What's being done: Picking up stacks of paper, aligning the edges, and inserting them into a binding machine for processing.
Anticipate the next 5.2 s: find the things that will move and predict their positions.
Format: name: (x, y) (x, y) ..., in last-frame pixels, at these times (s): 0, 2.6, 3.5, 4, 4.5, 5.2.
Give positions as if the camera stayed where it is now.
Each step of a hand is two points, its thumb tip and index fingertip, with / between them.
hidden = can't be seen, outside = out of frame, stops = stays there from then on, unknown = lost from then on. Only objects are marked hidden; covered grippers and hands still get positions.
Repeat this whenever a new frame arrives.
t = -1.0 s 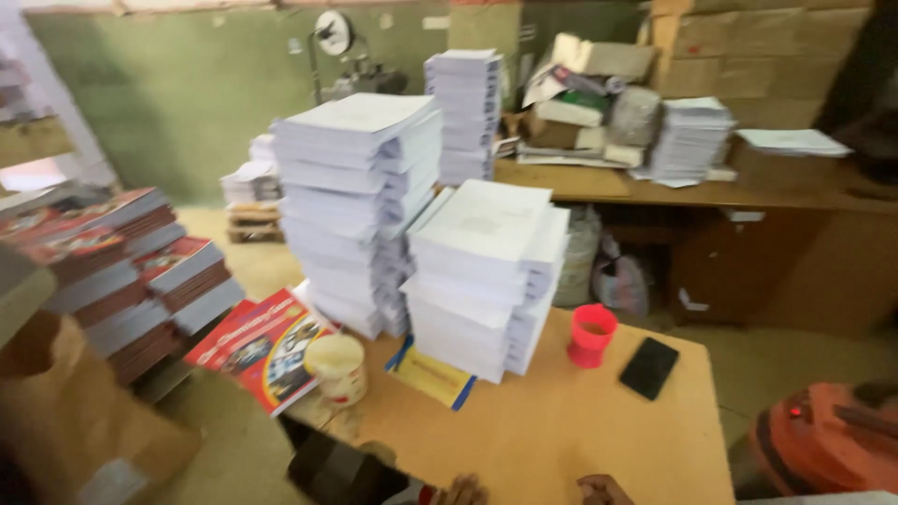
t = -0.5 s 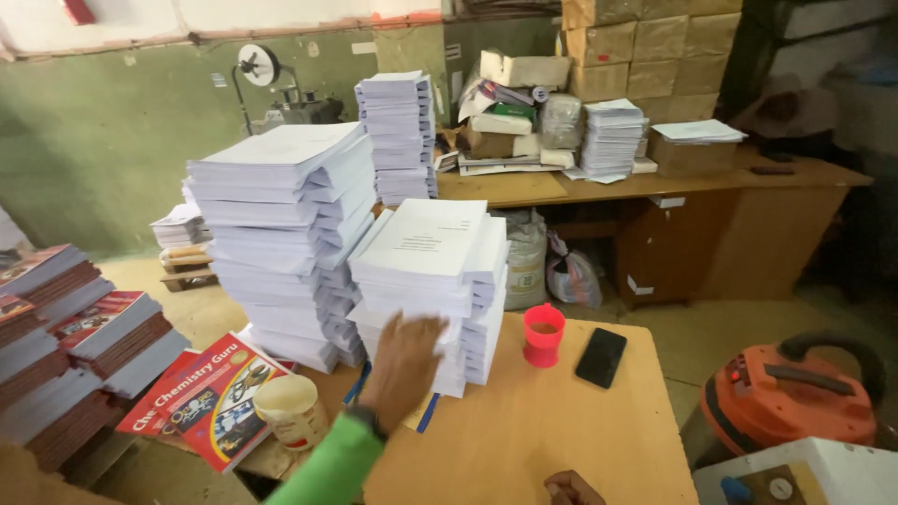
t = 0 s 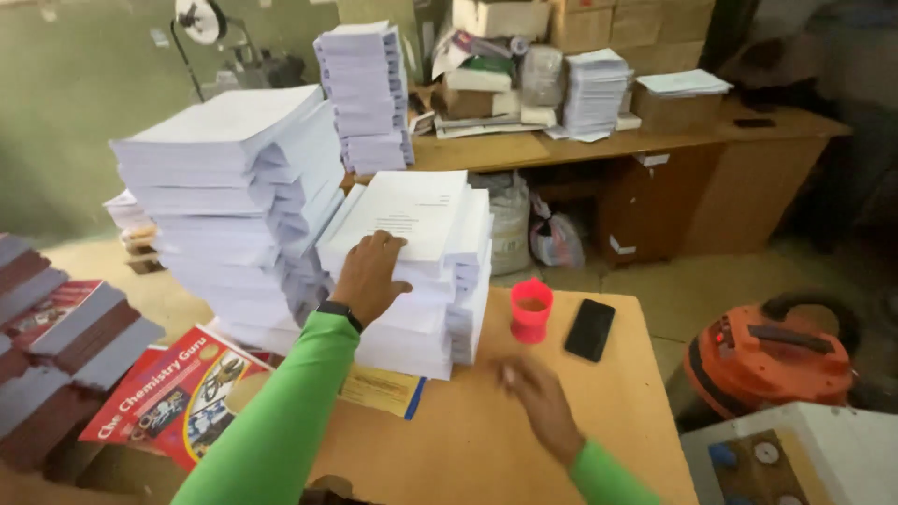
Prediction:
bundle of printed white pages: (401, 220) (576, 503) (563, 425) (562, 425) (562, 420) (516, 501)
left hand: (411, 290)/(404, 246) outside (506, 441)/(504, 405) (515, 439)/(501, 408) (518, 447)/(501, 414) outside
right hand: (508, 370)/(494, 367) outside (590, 464)/(606, 427) (577, 463)/(590, 439) (569, 464)/(590, 435) outside

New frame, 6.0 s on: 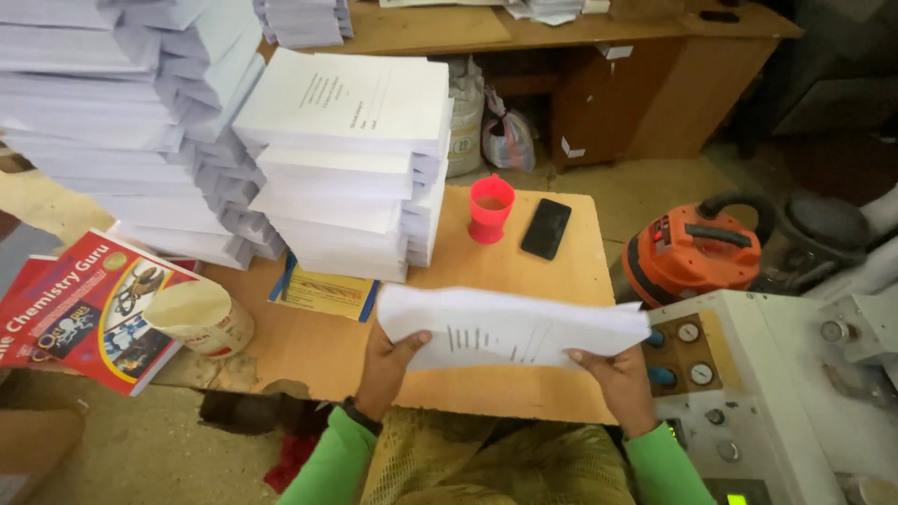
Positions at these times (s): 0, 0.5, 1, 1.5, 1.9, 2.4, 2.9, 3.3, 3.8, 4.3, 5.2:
left hand: (428, 332)/(415, 295) (441, 337)/(420, 307) (445, 344)/(424, 310) (445, 369)/(429, 337) (448, 368)/(431, 336) stops
right hand: (571, 352)/(577, 314) (557, 350)/(572, 321) (554, 353)/(566, 327) (548, 368)/(557, 346) (554, 368)/(559, 342) (559, 368)/(563, 340) (556, 370)/(560, 347) stops

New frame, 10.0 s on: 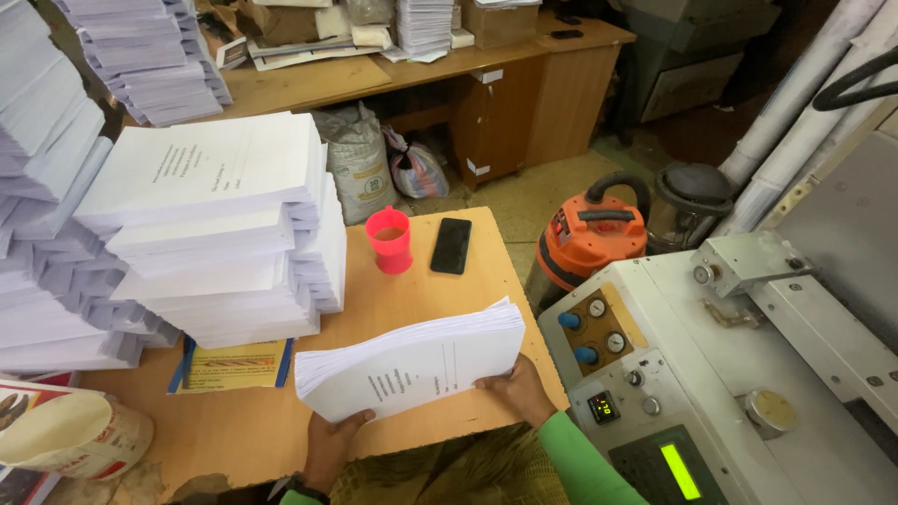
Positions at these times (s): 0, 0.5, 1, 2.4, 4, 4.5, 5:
pink-red plastic mug: (389, 241) (389, 241) (389, 241) (389, 241) (474, 215) (508, 303) (572, 472)
right hand: (475, 382)/(477, 358) (475, 381)/(477, 360) (474, 381)/(476, 359) (509, 361)/(501, 324) (440, 243)/(467, 187) unknown

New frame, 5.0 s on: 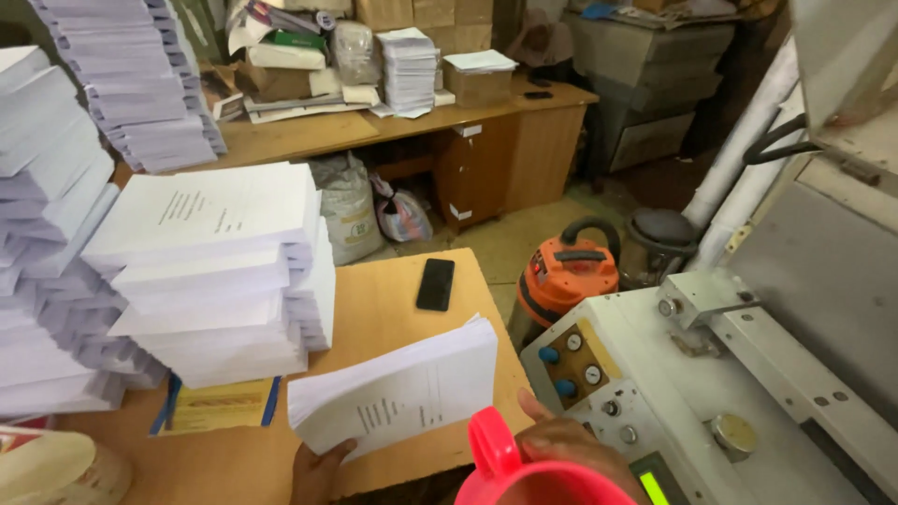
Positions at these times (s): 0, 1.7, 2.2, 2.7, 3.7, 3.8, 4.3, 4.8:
pink-red plastic mug: (540, 478) hidden hidden (495, 493) stops

